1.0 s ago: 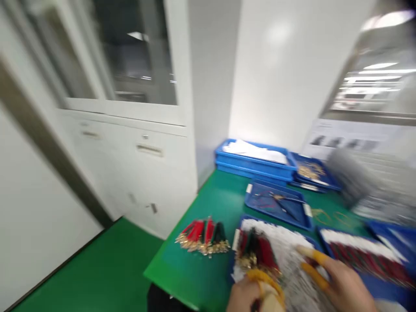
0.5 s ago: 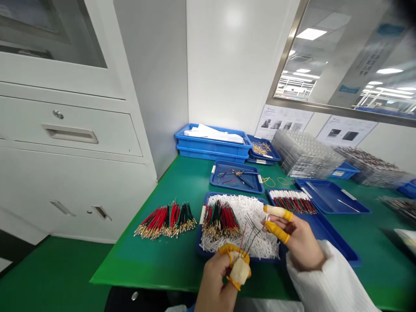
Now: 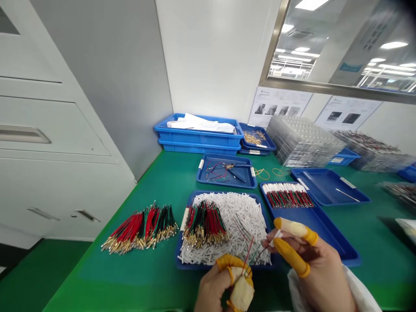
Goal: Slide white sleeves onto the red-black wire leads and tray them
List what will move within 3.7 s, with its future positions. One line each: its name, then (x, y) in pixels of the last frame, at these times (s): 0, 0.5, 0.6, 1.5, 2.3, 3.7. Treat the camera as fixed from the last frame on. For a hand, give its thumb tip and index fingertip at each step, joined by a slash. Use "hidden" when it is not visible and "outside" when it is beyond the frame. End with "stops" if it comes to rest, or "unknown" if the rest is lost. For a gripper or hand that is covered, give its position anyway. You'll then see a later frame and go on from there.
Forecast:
small bunch of red and black wire leads: (250, 259) (251, 259) (251, 260) (254, 266) (260, 267) (266, 270)
white sleeve: (278, 235) (269, 247) (262, 258) (261, 270) (267, 270) (276, 272)
white sleeve: hidden hidden hidden (282, 243) (275, 253) (272, 269)
white sleeve: hidden hidden hidden hidden (291, 236) (266, 268)
left hand: (245, 292)/(251, 294) (253, 283)/(255, 290) (253, 281)/(255, 291) (252, 289)/(255, 303) (257, 287)/(264, 296) (265, 288)/(272, 299)
right hand: (276, 246)/(277, 238) (269, 261)/(271, 243) (270, 260)/(270, 246) (283, 253)/(278, 246) (288, 245)/(284, 237) (284, 262)/(283, 240)

